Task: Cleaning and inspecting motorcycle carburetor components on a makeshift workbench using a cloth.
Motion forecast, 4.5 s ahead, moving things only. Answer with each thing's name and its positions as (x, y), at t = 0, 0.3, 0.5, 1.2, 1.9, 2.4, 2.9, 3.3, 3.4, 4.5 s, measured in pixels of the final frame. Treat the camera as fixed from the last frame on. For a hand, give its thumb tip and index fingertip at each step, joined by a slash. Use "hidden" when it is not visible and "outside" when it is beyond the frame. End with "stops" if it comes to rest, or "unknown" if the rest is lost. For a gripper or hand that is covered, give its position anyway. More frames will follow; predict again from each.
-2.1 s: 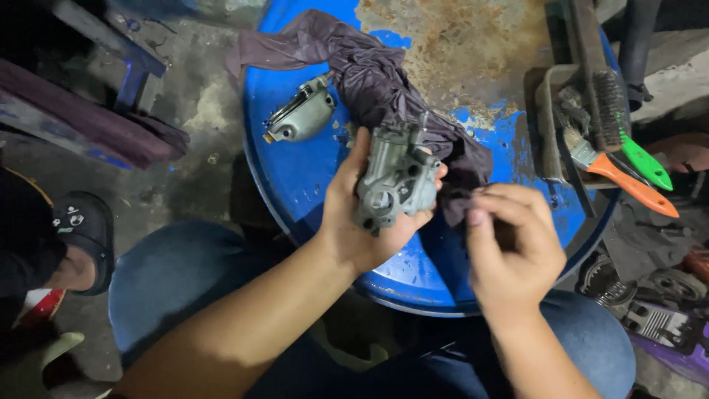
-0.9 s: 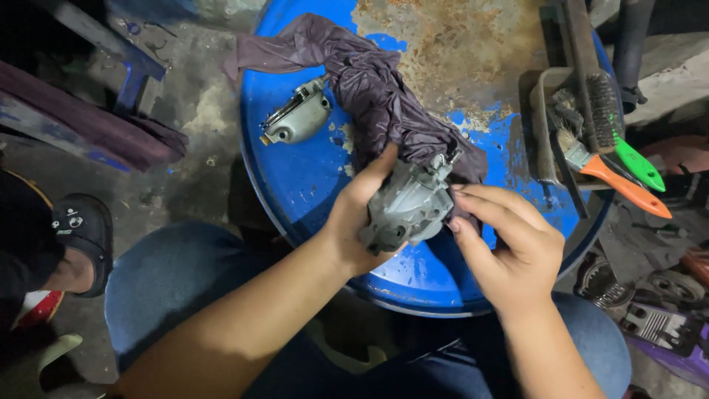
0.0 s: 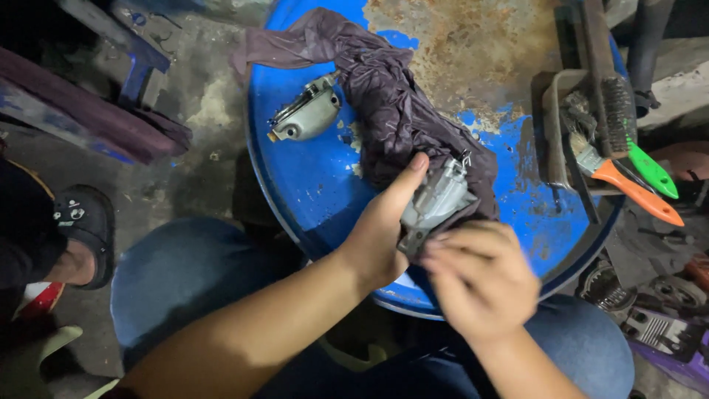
gray metal carburetor body: (436, 206) (440, 211) (438, 211) (416, 185) (419, 187) (417, 192) (414, 192) (420, 197) (419, 197) (431, 201)
left hand: (424, 156)/(465, 171) (434, 163)/(448, 195) (425, 161)/(461, 176) (390, 132)/(436, 151) (401, 143)/(432, 144) (397, 142)/(443, 148) (396, 142)/(437, 155) (403, 148)/(455, 156) (414, 145)/(444, 151) (413, 152)/(453, 179)
right hand: (428, 259)/(431, 256) (470, 214)/(473, 215) (445, 237)/(447, 237) (427, 240)/(430, 226) (431, 227)/(427, 221) (515, 196)/(518, 190) (485, 217)/(491, 210) (459, 217)/(467, 207) (461, 218)/(467, 209) (399, 254)/(422, 232)

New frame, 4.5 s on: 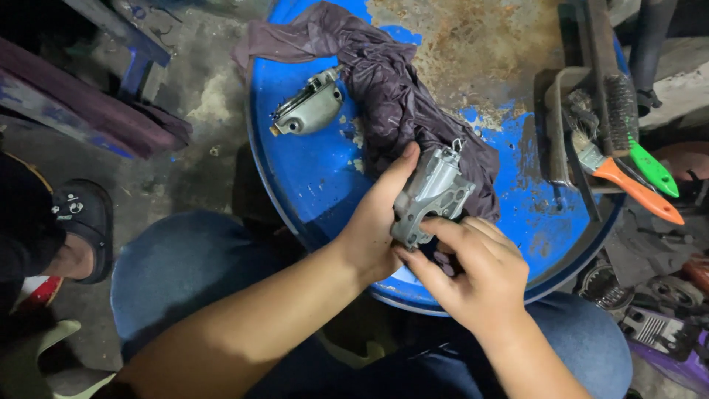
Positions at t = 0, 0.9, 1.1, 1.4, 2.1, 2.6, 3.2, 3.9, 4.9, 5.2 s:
gray metal carburetor body: (433, 195) (427, 195) (430, 196) (418, 180) (413, 163) (411, 172) (418, 161) (415, 170) (420, 187) (414, 187)
dark purple cloth: (397, 95) (396, 96) (395, 96) (392, 92) (388, 84) (383, 83) (372, 72) (386, 85) (391, 90) (391, 92)
left hand: (416, 146)/(455, 173) (409, 149)/(453, 162) (413, 148)/(458, 156) (391, 136)/(438, 148) (424, 173)/(385, 109) (393, 124)/(399, 133) (428, 140)/(393, 102) (417, 134)/(402, 141) (402, 130)/(441, 164) (399, 130)/(438, 142)
right hand: (400, 248)/(424, 226) (564, 185)/(556, 209) (525, 212)/(535, 228) (398, 272)/(456, 215) (498, 246)/(447, 174) (418, 273)/(475, 205) (480, 239)/(449, 185) (481, 219)/(513, 166) (533, 187)/(550, 167) (496, 212)/(507, 201)

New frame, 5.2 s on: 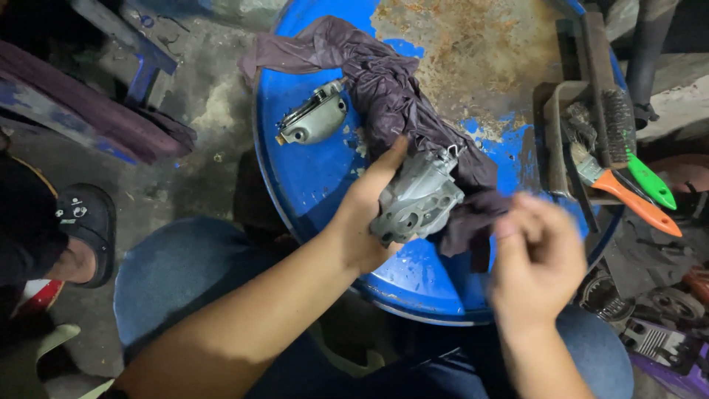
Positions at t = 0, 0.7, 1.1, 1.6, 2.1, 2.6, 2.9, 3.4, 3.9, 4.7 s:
gray metal carburetor body: (418, 196) (401, 187) (421, 218) (433, 229) (449, 235) (437, 227) (445, 229) (418, 205) (420, 214) (432, 218)
left hand: (404, 142)/(442, 154) (376, 137)/(433, 159) (411, 155)/(459, 175) (431, 196)/(451, 182) (469, 250)/(468, 191) (448, 204)/(449, 181) (456, 209)/(453, 178) (406, 147)/(428, 154) (417, 157)/(440, 164) (453, 236)/(446, 162)
right hand: (498, 222)/(509, 212) (509, 219)/(527, 196) (471, 252)/(512, 218) (481, 244)/(503, 218) (571, 225)/(583, 209) (501, 278)/(515, 202) (495, 265)/(541, 204) (496, 231)/(519, 208) (449, 257)/(469, 219) (523, 267)/(458, 237)

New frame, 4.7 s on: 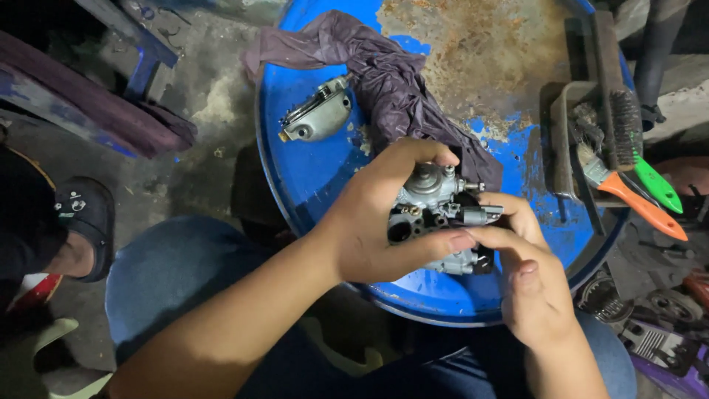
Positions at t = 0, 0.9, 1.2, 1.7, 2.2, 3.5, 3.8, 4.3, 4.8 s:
gray metal carburetor body: (439, 216) (444, 220) (445, 227) (448, 225) (450, 230) (452, 245) (437, 237) (423, 232) (421, 228)
left hand: (461, 235)/(454, 159) (448, 203)/(444, 156) (460, 221)/(454, 167) (477, 256)/(468, 179) (483, 263)/(473, 185) (466, 214)/(468, 193) (436, 175)/(462, 189) (429, 175)/(464, 187) (425, 172)/(439, 190)
right hand: (531, 267)/(463, 235) (556, 233)/(539, 215) (500, 238)/(518, 206) (510, 221)/(500, 213) (525, 220)/(506, 232) (530, 227)/(507, 258) (575, 211)/(559, 212) (494, 279)/(486, 250) (514, 212)/(525, 202)

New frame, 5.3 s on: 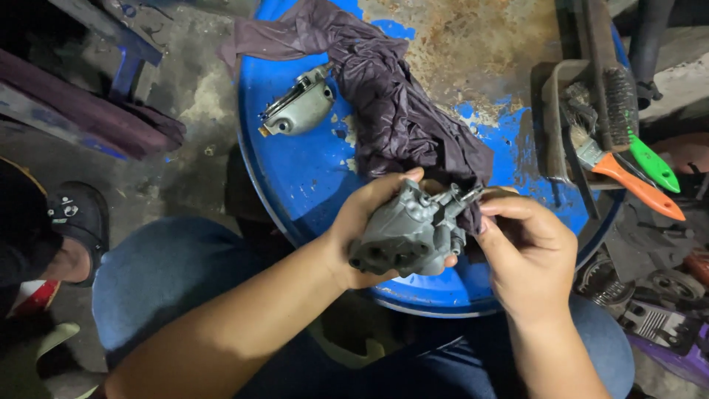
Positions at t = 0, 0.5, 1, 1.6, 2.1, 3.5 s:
gray metal carburetor body: (412, 228) (415, 228) (431, 233) (433, 239) stops
left hand: (417, 171)/(440, 192) (419, 171)/(446, 182) (455, 255)/(460, 199) (452, 257)/(460, 205) stops
right hand: (478, 219)/(482, 211) (513, 194)/(498, 181) (495, 215)/(484, 203) (480, 209)/(470, 221) (463, 223)/(468, 214) (470, 214)/(466, 216)

